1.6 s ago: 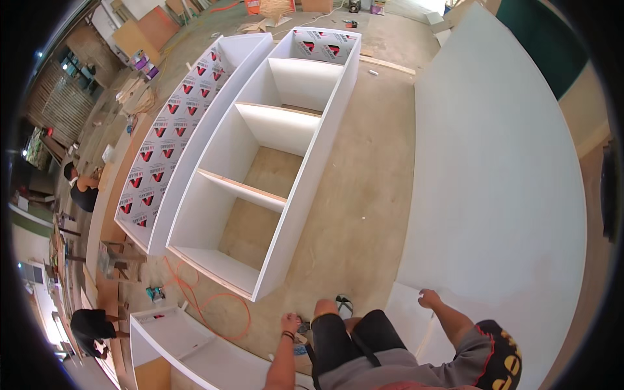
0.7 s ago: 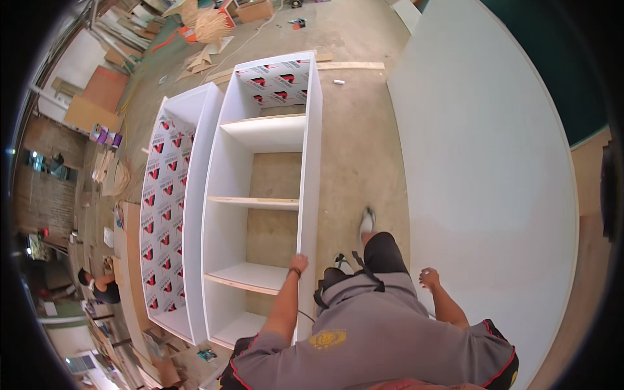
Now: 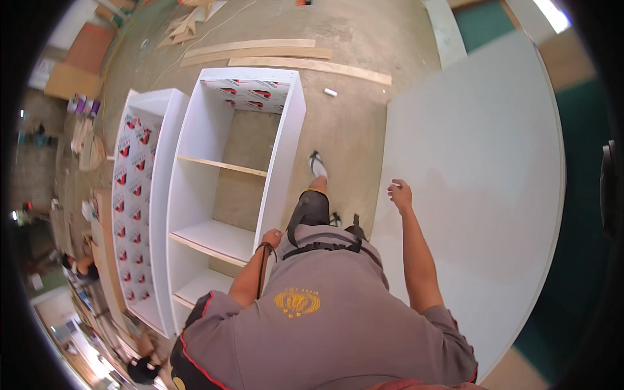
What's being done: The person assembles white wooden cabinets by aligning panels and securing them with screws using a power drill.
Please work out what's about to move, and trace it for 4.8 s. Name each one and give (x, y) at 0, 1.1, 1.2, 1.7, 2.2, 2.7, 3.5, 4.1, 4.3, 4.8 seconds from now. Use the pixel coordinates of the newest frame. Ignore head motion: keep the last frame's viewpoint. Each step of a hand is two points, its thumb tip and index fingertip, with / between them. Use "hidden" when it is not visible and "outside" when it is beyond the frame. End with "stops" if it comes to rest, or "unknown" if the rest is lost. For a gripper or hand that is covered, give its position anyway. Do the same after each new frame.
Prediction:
white cabinet with three shelves: (234, 185) (234, 185) (234, 185) (234, 185) (236, 177) (248, 166) (285, 172) (278, 201) (294, 251) (294, 251)
left hand: (282, 232)/(280, 232) (291, 99)/(295, 100) (301, 89)/(304, 93) (292, 80)/(304, 76) (294, 93)/(291, 96) (299, 99)/(299, 97) (355, 134)/(351, 130) (363, 132)/(356, 132) (368, 119)/(369, 117) (310, 67)/(317, 68)
right hand: (392, 189)/(392, 183) (312, 25)/(312, 28) (293, 26)/(293, 28) (235, 73)/(243, 71) (219, 84)/(229, 90) (223, 88)/(233, 92) (273, 94)/(283, 100) (288, 95)/(295, 94) (294, 85)/(294, 85) (235, 46)/(237, 45)

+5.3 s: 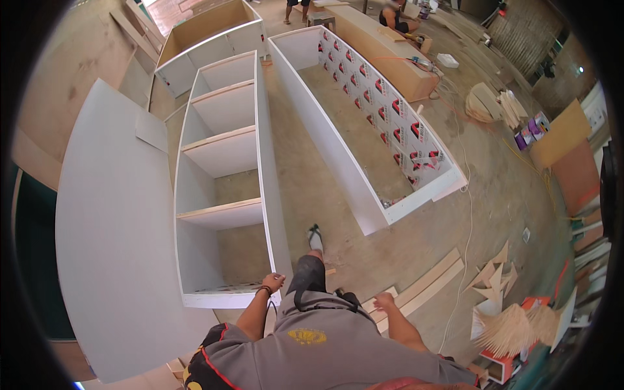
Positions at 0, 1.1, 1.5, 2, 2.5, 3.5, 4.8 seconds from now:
white cabinet with three shelves: (226, 185) (226, 185) (226, 185) (226, 185) (226, 185) (226, 185) (212, 107)
left hand: (284, 277)/(281, 280) (252, 139)/(250, 147) (256, 111)/(256, 118) (232, 61)/(234, 64) (247, 61)/(250, 64) (244, 53)/(247, 56) (231, 64)/(232, 67)
right hand: (373, 295)/(374, 297) (347, 125)/(348, 128) (302, 59)/(304, 61) (290, 43)/(293, 45) (259, 35)/(261, 37) (252, 19)/(251, 20) (197, 89)/(197, 90)

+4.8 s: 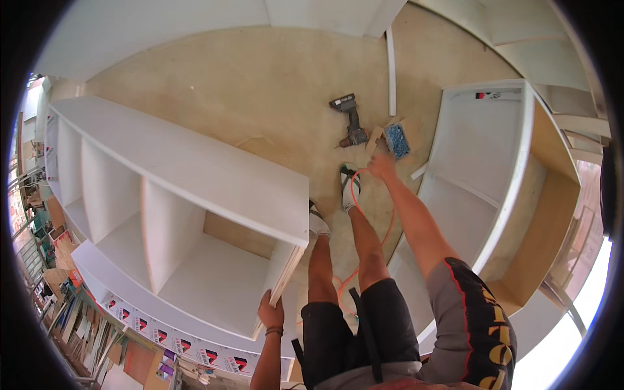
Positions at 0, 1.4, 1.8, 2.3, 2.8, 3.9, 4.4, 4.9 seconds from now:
white cabinet with three shelves: (175, 200) (179, 207) (169, 206) (170, 192) (172, 193) (165, 147) (188, 129) (189, 139)
gray and red cordless drill: (349, 119) (381, 167) (386, 171) stops
left hand: (278, 296)/(270, 291) (277, 301)/(268, 294) (280, 300)/(270, 292) (265, 320)/(262, 316) (264, 322)/(262, 320) (298, 295)/(299, 291) (333, 243)/(330, 243) (333, 246)/(326, 246)
right hand: (370, 163)/(373, 162) (390, 177)/(395, 167) (324, 277)/(328, 274) (275, 277)/(282, 271) (277, 276)/(283, 269) (319, 190)/(328, 190) (346, 125)/(351, 132) (344, 124)/(352, 133)

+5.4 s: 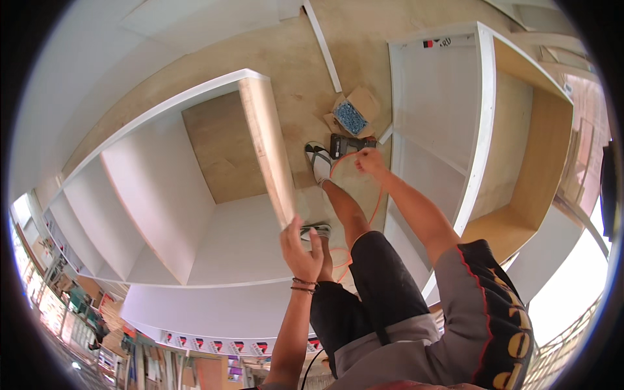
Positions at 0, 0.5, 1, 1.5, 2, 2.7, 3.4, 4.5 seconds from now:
white cabinet with three shelves: (175, 190) (242, 134) stops
gray and red cordless drill: (351, 145) (351, 145) (351, 145) (356, 150) (385, 179) (404, 86) outside (280, 34)
left hand: (312, 231)/(296, 217) (348, 195)/(346, 191) (335, 147)/(340, 148) (333, 166)/(332, 177) (345, 208)/(348, 204) (309, 83)/(317, 83) (271, 29)/(275, 21) (266, 72)/(271, 70)
right hand: (356, 155)/(355, 158) (349, 121)/(351, 120) (355, 139)/(354, 139) (359, 140)/(355, 142) (378, 180)/(380, 179) (397, 105)/(389, 89) outside (278, 38)/(279, 42)

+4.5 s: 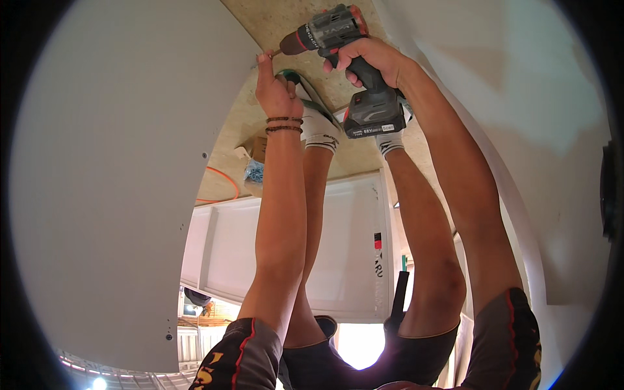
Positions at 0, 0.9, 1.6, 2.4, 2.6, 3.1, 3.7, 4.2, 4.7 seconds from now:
gray and red cordless drill: (353, 60) (354, 63) (356, 62) (351, 59) (354, 59) (351, 59) (350, 59) (351, 59) (364, 67)
small metal screw: (264, 58) (260, 66) (257, 66) (251, 70) (251, 69) (249, 66) (251, 61) (253, 60) hidden
left hand: (260, 57)/(274, 52) (259, 65)/(270, 59) (259, 63)/(270, 56) (254, 65)/(263, 58) (252, 64)/(262, 57) (256, 88)/(263, 83) (250, 93)/(247, 110) (260, 89)/(252, 91) (264, 142)/(272, 142)
right hand: (340, 64)/(331, 61) (349, 67)/(334, 65) (351, 66)/(335, 62) (344, 69)/(342, 64) (344, 69)/(341, 65) (343, 70)/(337, 66) (343, 69)/(340, 64) (342, 71)/(339, 63) (353, 82)/(344, 51)

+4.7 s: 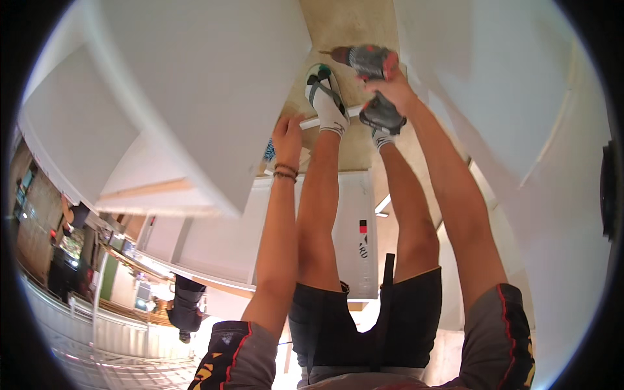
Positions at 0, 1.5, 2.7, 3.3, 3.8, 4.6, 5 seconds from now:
gray and red cordless drill: (375, 80) (181, 209) (53, 243) (34, 253) (51, 261) (66, 257) (79, 186)
small metal screw: hidden (122, 265) hidden hidden hidden hidden (98, 177)
left hand: (296, 119)/(301, 121) (121, 265)/(123, 263) (30, 192)/(35, 190) (23, 215)/(27, 214) (49, 248)/(51, 244) (77, 257)/(78, 252) (99, 180)/(99, 175)
right hand: (368, 88)/(365, 67) (196, 240)/(206, 225) (57, 245)/(48, 239) (34, 250)/(36, 257) (48, 258)/(55, 264) (60, 255)/(71, 258) (77, 187)/(86, 183)

